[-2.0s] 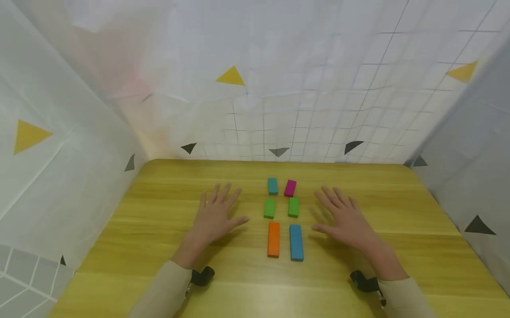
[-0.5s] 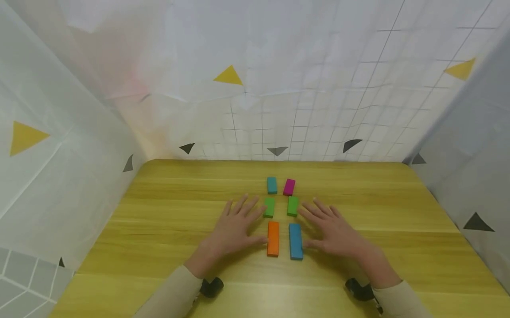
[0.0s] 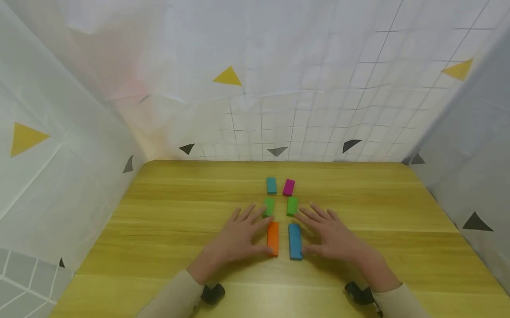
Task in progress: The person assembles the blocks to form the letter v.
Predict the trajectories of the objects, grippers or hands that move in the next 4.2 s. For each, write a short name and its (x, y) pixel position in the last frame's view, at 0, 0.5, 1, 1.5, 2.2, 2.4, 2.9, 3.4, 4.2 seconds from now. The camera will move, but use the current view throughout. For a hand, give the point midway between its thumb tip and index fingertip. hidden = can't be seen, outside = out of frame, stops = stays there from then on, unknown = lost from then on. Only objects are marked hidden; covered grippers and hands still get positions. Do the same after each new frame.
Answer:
left hand: (279, 234) (282, 241) (283, 241) (282, 242) (282, 243) (282, 243) (285, 245) stops

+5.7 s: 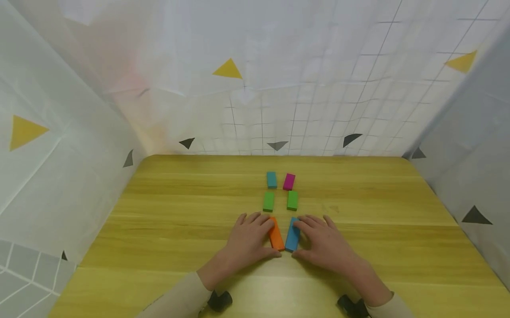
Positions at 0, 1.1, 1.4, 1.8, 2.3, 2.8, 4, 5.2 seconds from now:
left hand: (283, 239) (284, 240) (285, 243) (290, 250) (295, 259) (297, 261) unknown
right hand: (297, 238) (298, 233) (301, 228) (303, 222) (307, 216) (310, 211) (300, 202) (298, 203)

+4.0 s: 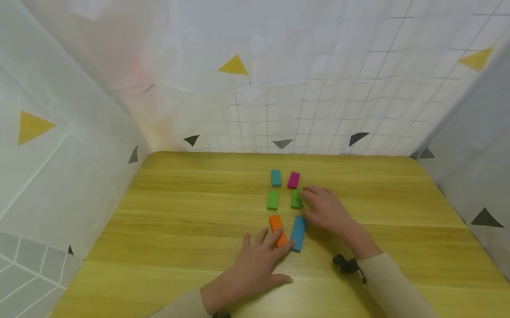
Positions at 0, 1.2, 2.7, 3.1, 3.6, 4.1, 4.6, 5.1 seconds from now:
short green block: (296, 199) (297, 199) (302, 201) (303, 202) (303, 204) stops
right hand: (305, 201) (302, 202) (308, 203) (309, 206) (310, 209) stops

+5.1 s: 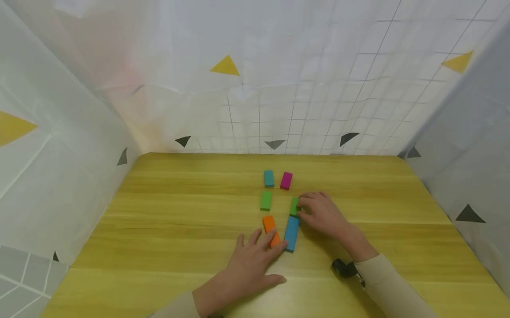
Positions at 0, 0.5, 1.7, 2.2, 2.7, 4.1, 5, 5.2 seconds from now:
right hand: (302, 211) (302, 212) (301, 214) (301, 213) (300, 212) (293, 192) (292, 183) (291, 182)

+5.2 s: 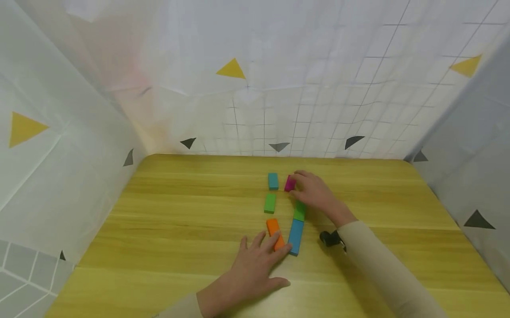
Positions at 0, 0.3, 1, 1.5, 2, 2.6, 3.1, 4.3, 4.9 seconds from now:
short magenta block: (290, 183) (290, 183) (290, 183) (290, 183) (291, 184) (294, 185) (298, 185) (302, 190) (303, 191)
right hand: (296, 185) (293, 188) (293, 189) (293, 188) (295, 188) (299, 188) (301, 189) (306, 194) (308, 196)

